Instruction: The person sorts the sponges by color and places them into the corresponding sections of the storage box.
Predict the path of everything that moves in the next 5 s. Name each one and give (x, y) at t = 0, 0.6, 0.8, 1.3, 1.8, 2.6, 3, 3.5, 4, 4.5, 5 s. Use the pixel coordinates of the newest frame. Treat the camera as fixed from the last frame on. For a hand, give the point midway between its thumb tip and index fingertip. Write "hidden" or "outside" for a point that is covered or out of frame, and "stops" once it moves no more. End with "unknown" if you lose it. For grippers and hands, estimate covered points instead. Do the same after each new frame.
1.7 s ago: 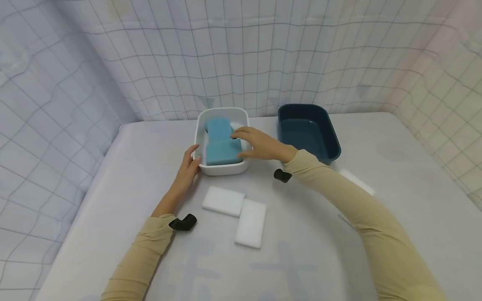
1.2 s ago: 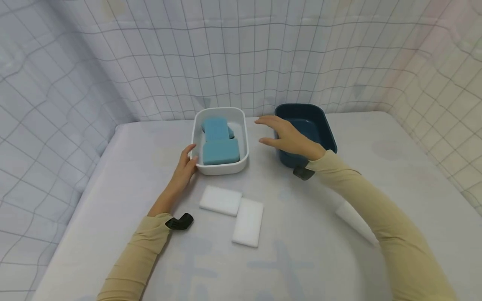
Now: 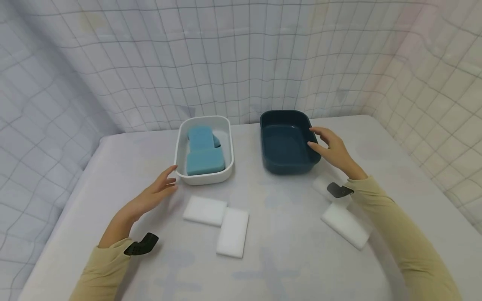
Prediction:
white rectangular sponge: (205, 211) (205, 211) (205, 211) (208, 212) (207, 210) (208, 200) (222, 193) (247, 173) (257, 163) (266, 157) (278, 149)
left hand: (170, 175) (171, 183) (177, 191) (198, 209) (198, 210) (198, 202) (212, 195) (236, 174) (247, 164) (256, 157) (267, 150)
right hand: (302, 137) (303, 146) (302, 147) (301, 148) stops

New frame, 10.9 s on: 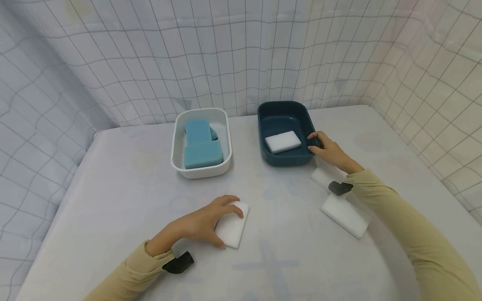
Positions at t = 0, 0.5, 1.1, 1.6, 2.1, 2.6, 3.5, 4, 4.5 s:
white rectangular sponge: (232, 224) (232, 224) (237, 214) (242, 203) (251, 188) (259, 166) (271, 147) (276, 138) (280, 135)
left hand: (226, 232) (228, 231) (232, 219) (237, 210) (247, 193) (256, 171) (267, 150) (272, 141) (275, 138)

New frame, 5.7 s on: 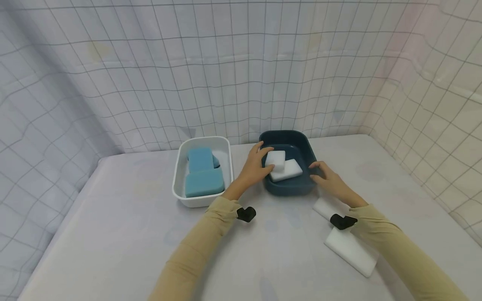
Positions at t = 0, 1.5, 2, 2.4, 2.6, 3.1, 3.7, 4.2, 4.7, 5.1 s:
white rectangular sponge: (328, 211) (328, 211) (328, 211) (328, 211) (328, 211) (330, 207) (330, 207) (335, 197) (328, 177) (309, 159)
left hand: (266, 156) (263, 175) stops
right hand: (302, 171) (304, 168) (323, 187) (331, 205) (334, 209) (334, 213) (334, 211) (339, 201) (331, 181) (312, 162)

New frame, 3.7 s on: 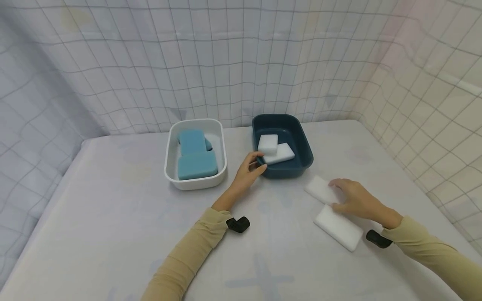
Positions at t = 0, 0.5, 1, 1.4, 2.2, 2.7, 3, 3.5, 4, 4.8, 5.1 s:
white rectangular sponge: (323, 191) (329, 181) (323, 162) (304, 145) (289, 131) (288, 128) (285, 127) (284, 136) stops
right hand: (324, 194) (329, 185) (323, 166) (305, 148) (289, 134) (287, 131) (283, 130) (285, 130) (293, 126) (305, 135) (310, 137)

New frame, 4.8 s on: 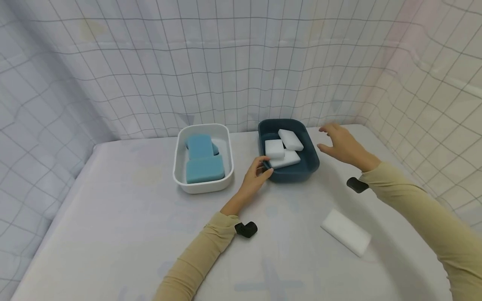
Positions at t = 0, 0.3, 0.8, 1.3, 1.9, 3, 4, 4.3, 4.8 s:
white rectangular sponge: (346, 232) (346, 232) (346, 232) (346, 232) (346, 232) (345, 229) (345, 227) (345, 219) (340, 204)
right hand: (312, 138) (317, 141) (327, 154) (336, 177) (343, 200) (336, 229) (336, 228) (338, 220) (335, 207)

